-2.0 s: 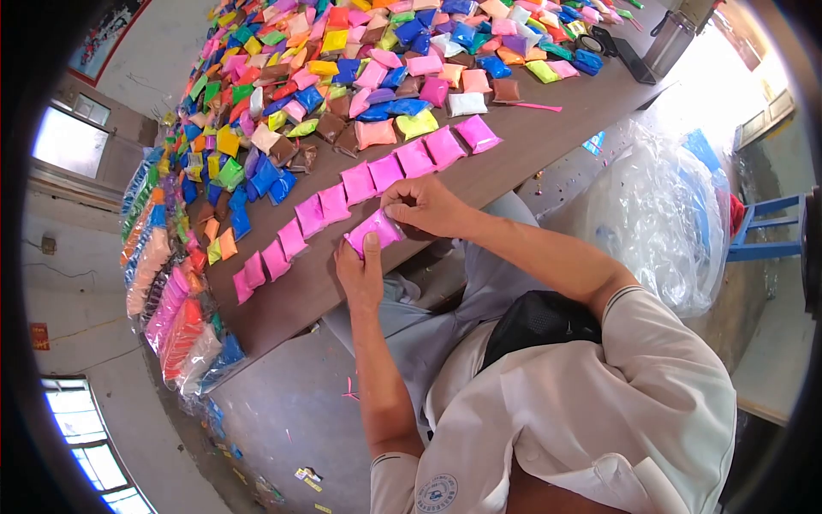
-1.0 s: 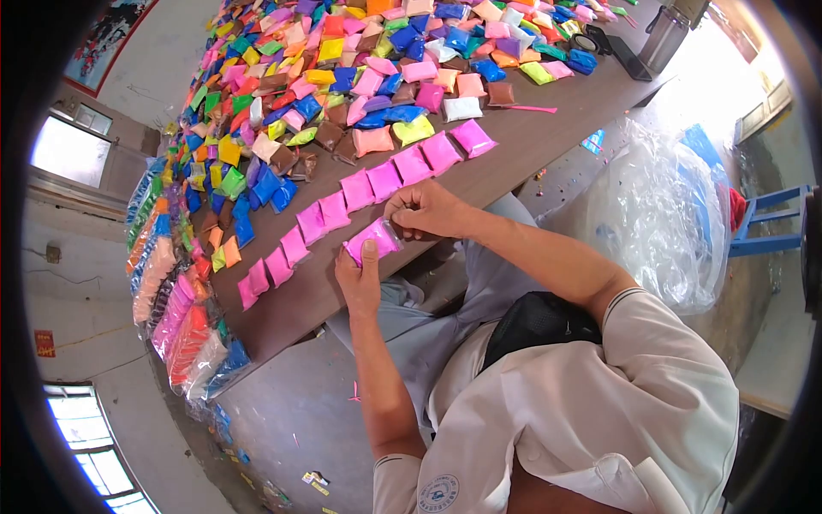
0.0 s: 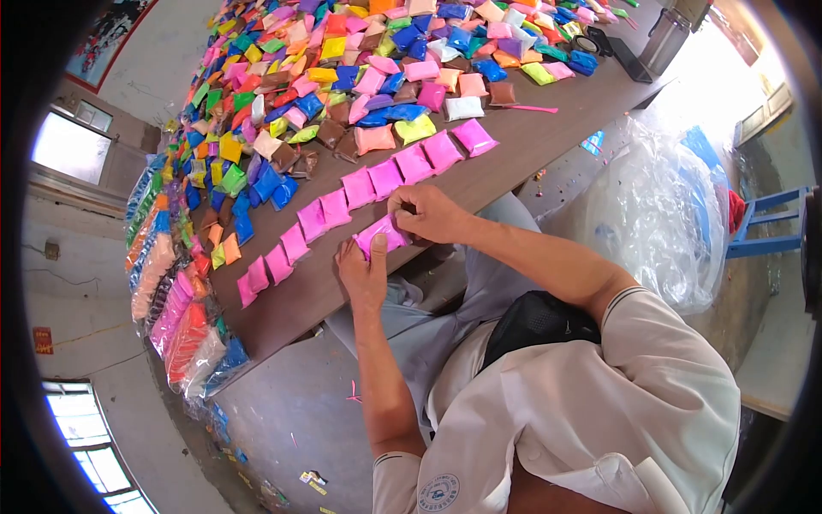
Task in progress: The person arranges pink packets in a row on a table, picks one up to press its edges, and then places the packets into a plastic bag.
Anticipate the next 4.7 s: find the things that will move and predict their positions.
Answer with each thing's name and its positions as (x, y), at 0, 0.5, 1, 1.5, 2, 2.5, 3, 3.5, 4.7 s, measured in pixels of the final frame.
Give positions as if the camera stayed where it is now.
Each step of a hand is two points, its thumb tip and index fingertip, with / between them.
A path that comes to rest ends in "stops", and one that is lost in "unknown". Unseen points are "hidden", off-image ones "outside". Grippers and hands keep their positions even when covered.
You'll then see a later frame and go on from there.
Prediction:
left hand: (381, 235)/(376, 235) (358, 239)/(364, 235) (359, 240)/(364, 237) (362, 240)/(366, 236) (364, 239)/(367, 235) (364, 239)/(365, 234) (364, 238)/(367, 234) (364, 239)/(368, 234) (372, 237)/(370, 232)
right hand: (397, 218)/(397, 218) (404, 201)/(401, 206) (389, 229)/(395, 246) (383, 212)/(389, 232) (382, 211)/(389, 229) (386, 215)/(391, 232) (387, 212)/(390, 229) (387, 211)/(393, 228) (398, 230)/(406, 245)

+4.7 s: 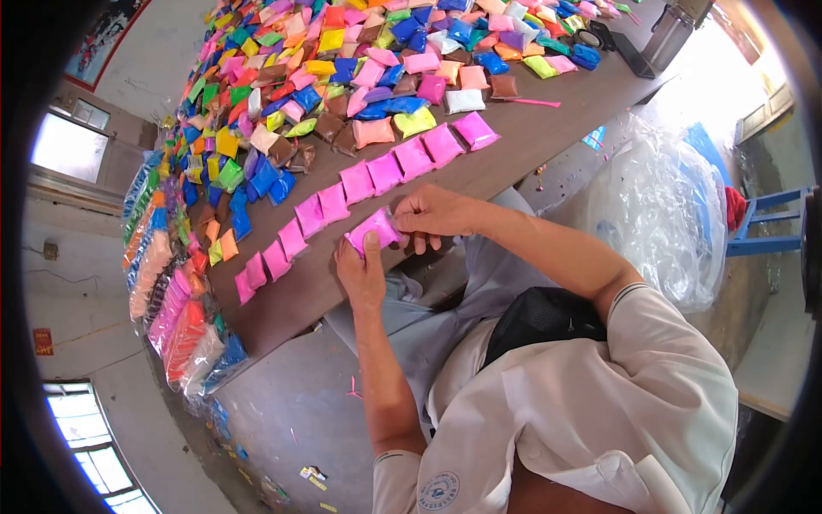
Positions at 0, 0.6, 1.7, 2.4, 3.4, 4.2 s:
right hand: (397, 226)/(406, 240) (400, 227)/(402, 237) (402, 231)/(398, 235) (401, 227)/(393, 230) (394, 241)/(403, 233) (517, 209)/(521, 221)

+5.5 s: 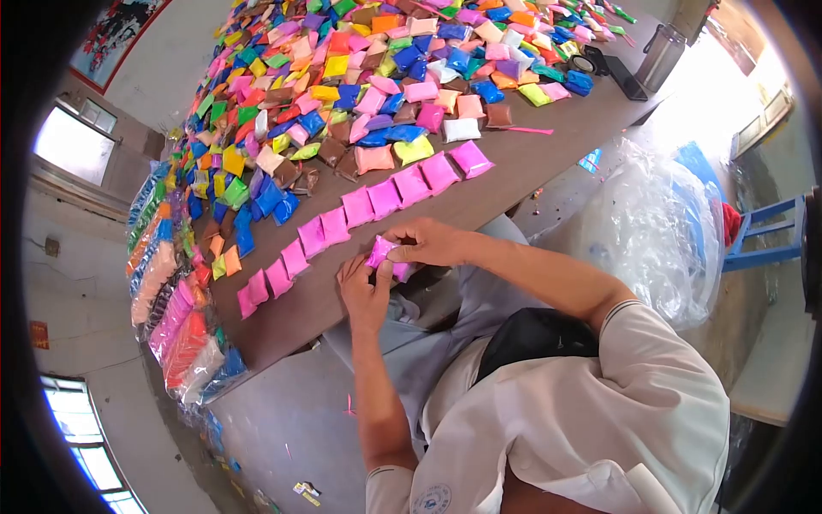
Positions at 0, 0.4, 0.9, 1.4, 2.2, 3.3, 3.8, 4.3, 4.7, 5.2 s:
right hand: (390, 256)/(386, 253) (387, 248)/(388, 242) (383, 265)/(379, 260) (381, 265)/(381, 256) (379, 265)/(378, 264) (390, 265)/(385, 258) (384, 240)/(379, 238) (385, 256)/(381, 252) (394, 245)/(388, 242) (399, 250)/(392, 248)

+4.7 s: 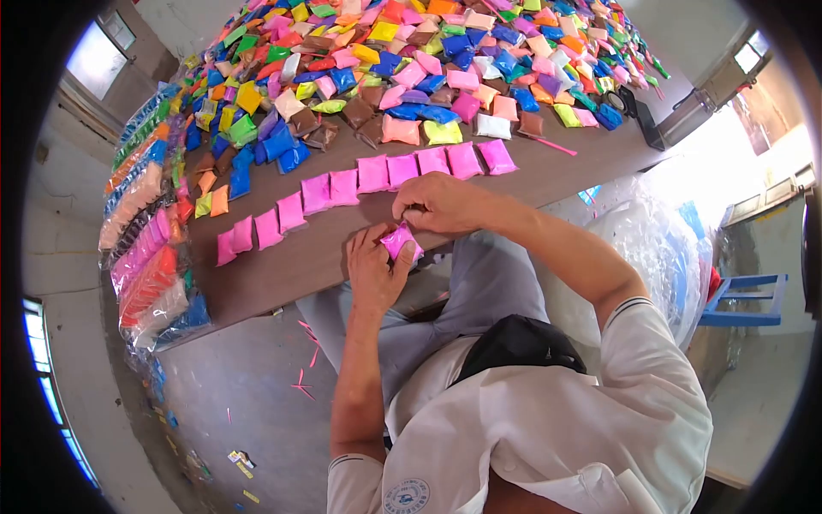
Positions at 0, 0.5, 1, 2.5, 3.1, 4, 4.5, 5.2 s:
pink packet: (401, 242) (402, 244) (399, 243) (404, 241) (402, 237) (415, 227) (407, 235) (410, 238)
right hand: (411, 220)/(404, 215) (415, 226)/(408, 222) (407, 237)/(399, 229) (415, 208)/(415, 205) (402, 251)/(406, 228) (416, 233)/(407, 222) (410, 245)/(402, 233) (408, 238)/(405, 238)

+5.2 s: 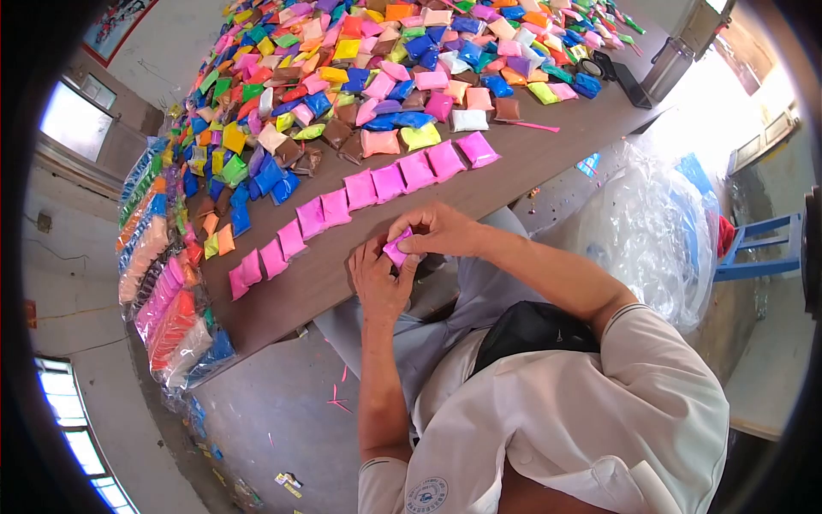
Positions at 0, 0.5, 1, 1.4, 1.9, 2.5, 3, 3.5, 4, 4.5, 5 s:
pink packet: (399, 247) (400, 247) (405, 250) (405, 247) (418, 233) (505, 142) stops
small clear plastic bag: hidden hidden hidden hidden hidden hidden hidden hidden hidden (701, 202) (766, 190)
left hand: (418, 254)/(400, 243) (417, 255)/(400, 244) (418, 253)/(399, 245) (418, 253)/(399, 243) (412, 257)/(395, 262) (413, 254)/(396, 272) (406, 252)/(394, 269) (403, 247)/(391, 266) stops
right hand: (399, 246)/(397, 247) (396, 241)/(397, 246) (400, 231)/(397, 237) (399, 218)/(397, 228) (417, 226)/(414, 213) (503, 138)/(508, 118) (509, 152)/(509, 149) (649, 184)/(653, 197) (681, 215)/(685, 218) (713, 205)/(710, 218) (755, 186)/(748, 187)

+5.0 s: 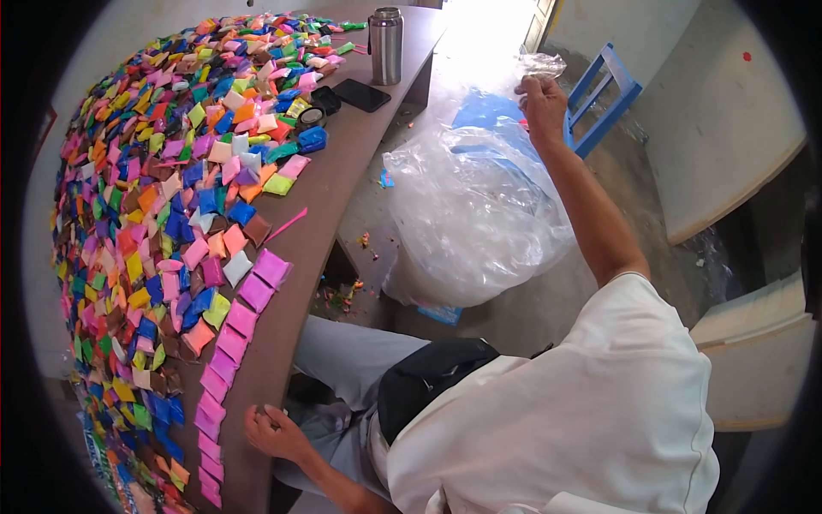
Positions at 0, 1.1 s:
small clear plastic bag: (539, 69) (276, 366)
left hand: (264, 407)/(272, 424) (261, 424)/(262, 413)
right hand: (523, 79)/(517, 86) (283, 336)/(284, 343)

